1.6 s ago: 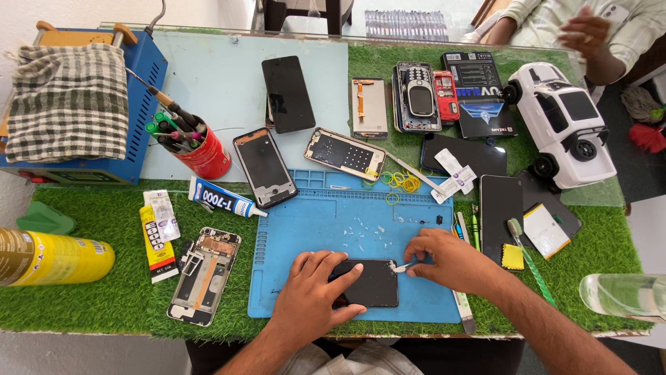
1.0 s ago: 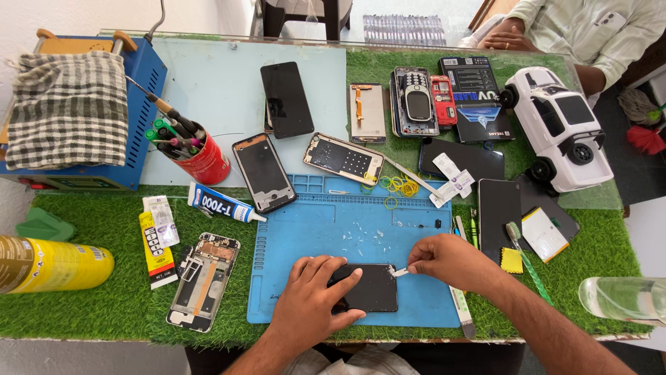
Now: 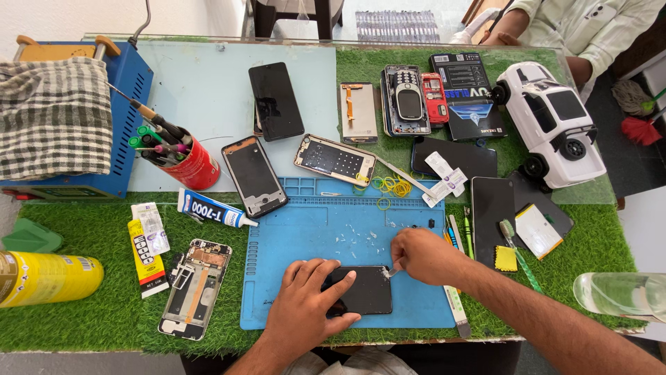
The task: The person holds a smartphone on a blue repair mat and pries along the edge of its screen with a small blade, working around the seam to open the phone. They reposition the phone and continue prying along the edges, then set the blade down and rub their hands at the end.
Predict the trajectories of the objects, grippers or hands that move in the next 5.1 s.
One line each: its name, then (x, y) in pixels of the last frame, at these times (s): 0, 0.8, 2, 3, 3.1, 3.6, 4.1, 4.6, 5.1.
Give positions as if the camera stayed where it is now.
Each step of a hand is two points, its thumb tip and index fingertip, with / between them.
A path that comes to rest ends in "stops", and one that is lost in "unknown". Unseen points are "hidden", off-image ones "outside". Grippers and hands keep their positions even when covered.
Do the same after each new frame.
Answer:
left hand: (357, 321)/(349, 277) (355, 321)/(348, 277) (356, 321)/(348, 277) (354, 321)/(348, 277) (354, 321)/(348, 277) (341, 302)/(343, 280) outside (393, 351)/(386, 327) (348, 321)/(346, 274)

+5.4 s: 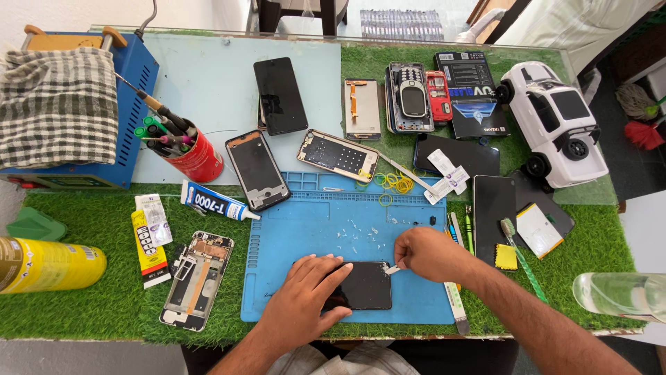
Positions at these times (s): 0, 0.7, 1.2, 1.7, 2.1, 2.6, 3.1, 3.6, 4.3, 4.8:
right hand: (404, 265)/(403, 266) (403, 272)/(403, 271) (401, 270)/(398, 271) (396, 273)/(393, 272) (398, 273)/(395, 271) (399, 271)/(394, 269) (399, 272)/(395, 273) (396, 278)/(394, 279) (404, 272)/(402, 266) (405, 262)/(411, 268)

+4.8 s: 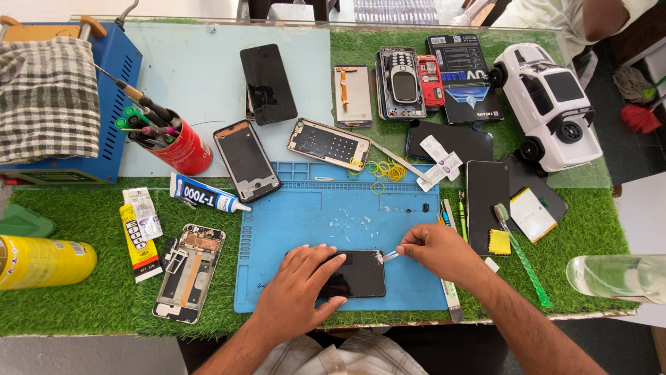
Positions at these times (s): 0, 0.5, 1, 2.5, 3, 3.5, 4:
small metal scalpel blade: (391, 255) (389, 257) (389, 258) (389, 264) (389, 264) (386, 266) (384, 268)
right hand: (400, 250)/(406, 256) (398, 251)/(402, 250) (396, 251)/(398, 251) (406, 266)/(391, 265) (405, 266)/(391, 265) (397, 267)/(389, 268) (393, 272)/(388, 270)

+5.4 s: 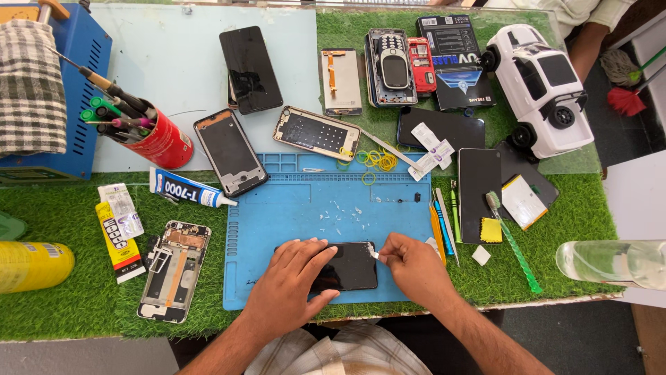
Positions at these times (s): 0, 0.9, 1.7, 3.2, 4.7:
right hand: (385, 257)/(387, 260) (379, 257)/(384, 262) (366, 269)/(369, 258) (367, 269)/(370, 255) (395, 260)/(388, 256)

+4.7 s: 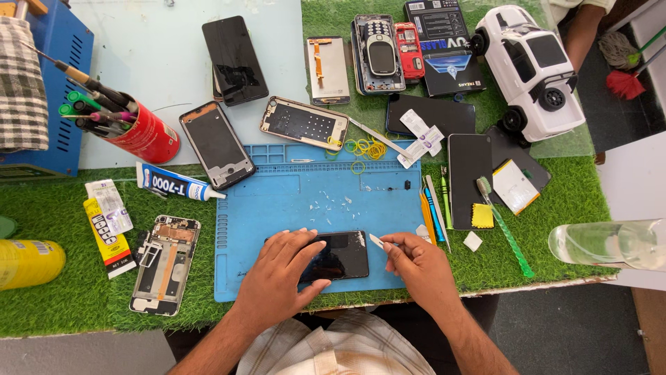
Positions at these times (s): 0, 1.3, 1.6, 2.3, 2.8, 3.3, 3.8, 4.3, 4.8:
small metal scalpel blade: (377, 241) (402, 228) (402, 236) (401, 242) (393, 255) stops
small white wipe: (472, 242) (472, 242) (472, 242) (472, 242) (472, 242) (470, 244) (459, 254) (383, 287) (376, 279)
left hand: (325, 283)/(319, 243) (326, 284)/(318, 244) (326, 285)/(319, 243) (325, 284)/(319, 243) (324, 286)/(318, 246) (317, 283)/(314, 250) (331, 277)/(329, 261) (378, 298)/(374, 273) (360, 281)/(361, 270)
right hand: (388, 247)/(380, 244) (408, 244)/(401, 220) (412, 256)/(413, 219) (410, 262)/(413, 225) (399, 257)/(397, 225) (471, 258)/(476, 243) (474, 253)/(474, 253) (397, 285)/(398, 283) (402, 312)/(398, 298)

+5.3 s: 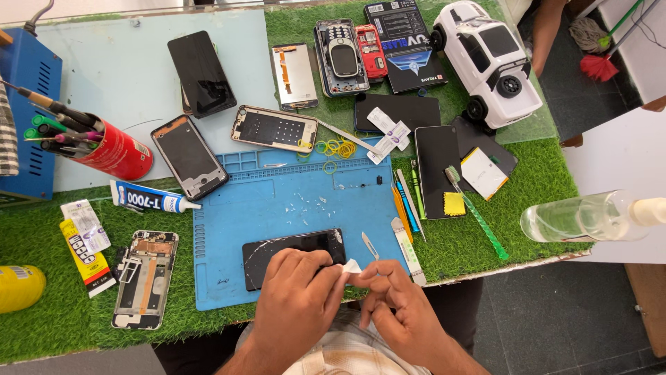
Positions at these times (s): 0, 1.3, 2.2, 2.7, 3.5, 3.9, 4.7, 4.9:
small white wipe: (352, 267) (340, 276) (353, 297) (356, 296) (350, 284) (339, 282) (352, 294) (349, 303)
left hand: (344, 278)/(337, 271) (330, 295)/(337, 274) (348, 317)/(353, 290) (354, 316)/(354, 290) (344, 294)/(347, 284) (332, 286)/(335, 285) (337, 306)/(346, 286) (334, 321)/(342, 302)
right hand: (381, 309)/(366, 276) (381, 327)/(356, 251) (363, 305)/(368, 254) (362, 298)/(367, 249) (356, 289)/(366, 244) (361, 282)/(360, 242) (363, 304)/(369, 251) (362, 312)/(369, 257)

